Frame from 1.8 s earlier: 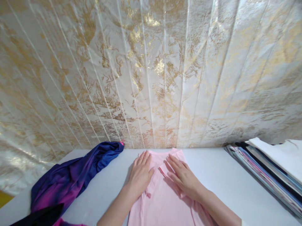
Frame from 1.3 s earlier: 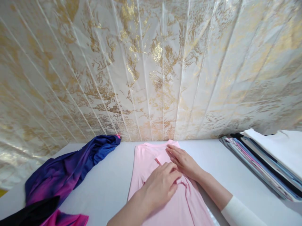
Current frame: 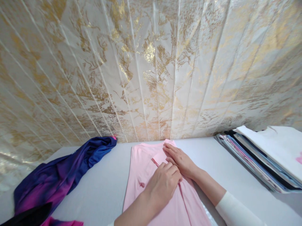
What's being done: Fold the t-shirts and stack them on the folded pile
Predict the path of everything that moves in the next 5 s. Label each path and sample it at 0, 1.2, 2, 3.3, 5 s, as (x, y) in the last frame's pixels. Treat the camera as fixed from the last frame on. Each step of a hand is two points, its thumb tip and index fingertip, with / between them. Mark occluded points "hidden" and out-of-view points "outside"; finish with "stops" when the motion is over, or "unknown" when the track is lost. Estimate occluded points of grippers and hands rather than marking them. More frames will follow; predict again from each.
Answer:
pink Snoopy t-shirt: (159, 190) (159, 189) (159, 188) (160, 190) (160, 219)
left hand: (181, 179)/(181, 182) outside/(193, 225) (150, 156)/(153, 157) (173, 177)/(168, 158) outside
right hand: (167, 158)/(163, 148) (167, 155)/(161, 153) (168, 152)/(165, 154) (170, 158)/(165, 148) outside

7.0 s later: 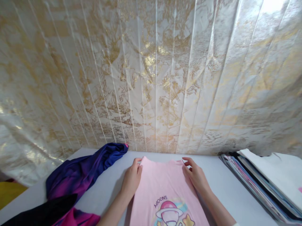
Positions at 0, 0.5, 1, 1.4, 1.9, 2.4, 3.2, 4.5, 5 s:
pink Snoopy t-shirt: (165, 193) (164, 189) (163, 190) (161, 197) (158, 196) stops
left hand: (141, 165)/(143, 161) (139, 168)/(139, 158) (163, 216)/(163, 191) (167, 225)/(168, 197) (172, 217)/(176, 198) (177, 215)/(175, 191) (155, 198)/(155, 179) (151, 190)/(151, 175) outside/(122, 225)
right hand: (185, 165)/(182, 159) (180, 161)/(179, 157) (186, 186)/(181, 177) (185, 186)/(180, 179) (177, 164)/(176, 161) (176, 210)/(171, 191) (164, 179)/(165, 167) (165, 194)/(169, 178) (168, 192)/(170, 178)

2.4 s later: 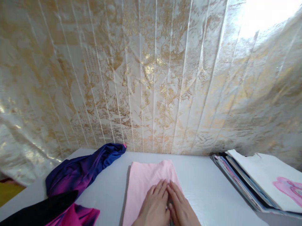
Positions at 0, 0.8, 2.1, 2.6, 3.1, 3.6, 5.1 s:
pink Snoopy t-shirt: (153, 193) (155, 193) (156, 192) (154, 192) (168, 202) (165, 190) (162, 211)
left hand: (171, 209)/(170, 188) (151, 195)/(152, 177) (148, 187)/(149, 174) (124, 223)/(120, 220) unknown
right hand: (171, 206)/(166, 189) (160, 178)/(161, 166) (161, 191)/(165, 177) (164, 190)/(166, 177) (138, 209)/(141, 198) (169, 168)/(160, 162) (204, 221)/outside

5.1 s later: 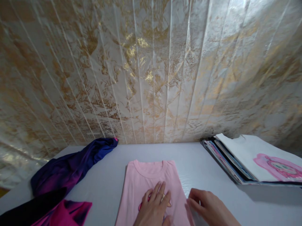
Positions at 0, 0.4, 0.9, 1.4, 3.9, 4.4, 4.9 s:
left hand: (165, 215)/(171, 192) (174, 209)/(176, 185) (179, 217)/(178, 188) (178, 221)/(182, 192) unknown
right hand: (190, 198)/(191, 207) (185, 208)/(185, 211) (182, 207)/(193, 224) (179, 190)/(186, 201) (133, 161)/(134, 164) (131, 164)/(131, 166) (137, 163)/(134, 161)

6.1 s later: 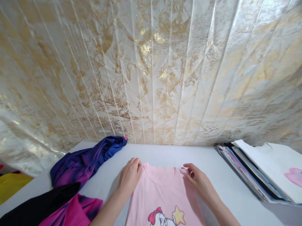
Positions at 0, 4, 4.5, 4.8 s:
pink Snoopy t-shirt: (164, 200) (165, 212) (166, 225) outside
left hand: (138, 166)/(141, 168) outside outside outside
right hand: (186, 174)/(183, 169) (143, 171)/(140, 173) (142, 199)/(135, 182) outside/(136, 209)

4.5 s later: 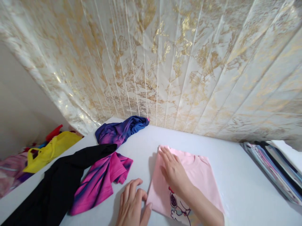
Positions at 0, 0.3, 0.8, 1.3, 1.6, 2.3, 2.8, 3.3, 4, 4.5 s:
pink Snoopy t-shirt: (184, 186) (186, 189) (187, 188) (181, 185) (182, 183) (181, 177) (182, 179) (176, 176) (184, 177) (183, 175)
left hand: (145, 202)/(145, 202) (145, 199)/(148, 202) (140, 201)/(145, 200) (177, 191)/(175, 168) (177, 195)/(175, 169) (205, 197)/(209, 184) (183, 175)/(181, 156) (168, 162)/(168, 147) (172, 180)/(172, 161) (176, 185)/(180, 167)
right hand: (164, 166)/(158, 153) (159, 190)/(158, 170) (158, 188)/(160, 167) (182, 186)/(187, 168) (188, 182)/(192, 167) (202, 154)/(203, 160) (200, 169)/(199, 158) (192, 168)/(192, 157) (206, 181)/(206, 167) (225, 214)/(225, 220)

